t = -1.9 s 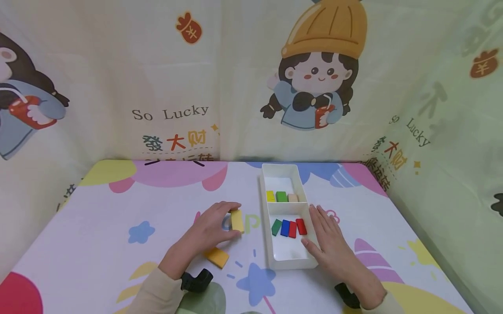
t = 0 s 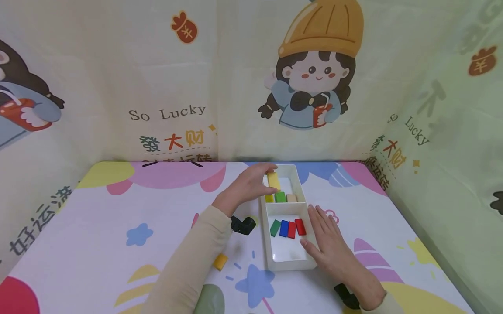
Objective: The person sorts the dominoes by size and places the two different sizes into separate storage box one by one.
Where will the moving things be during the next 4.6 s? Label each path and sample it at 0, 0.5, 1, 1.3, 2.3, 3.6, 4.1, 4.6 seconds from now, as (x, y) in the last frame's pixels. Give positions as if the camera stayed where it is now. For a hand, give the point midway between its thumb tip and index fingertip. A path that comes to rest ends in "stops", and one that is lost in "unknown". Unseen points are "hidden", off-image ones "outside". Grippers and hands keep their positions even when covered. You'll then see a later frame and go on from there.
left hand: (277, 180) (283, 180) (285, 181) (284, 178) (276, 181) (237, 224) (224, 236) (215, 247)

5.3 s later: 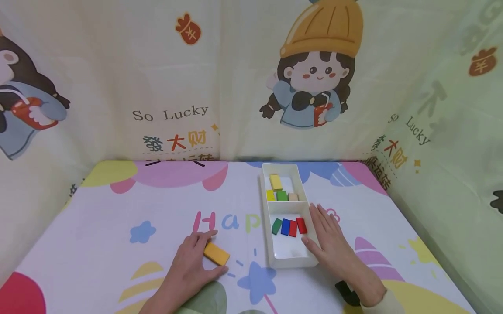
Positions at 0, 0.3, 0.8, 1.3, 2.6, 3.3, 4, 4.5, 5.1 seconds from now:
orange-yellow domino: (216, 254) (216, 253) (216, 250) (219, 245) (245, 201) (257, 183) (270, 176) (275, 176) (270, 179)
left hand: (219, 254) (219, 253) (219, 252) (222, 248) (247, 203) (260, 186) (272, 177) stops

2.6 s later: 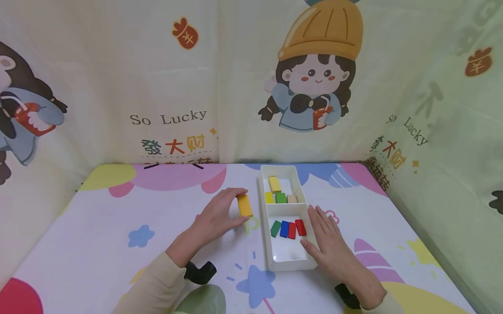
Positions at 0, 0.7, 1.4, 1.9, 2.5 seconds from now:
orange-yellow domino: (244, 206) (256, 189) (268, 180) (272, 180) (268, 183)
left hand: (247, 206) (259, 189) (271, 179) stops

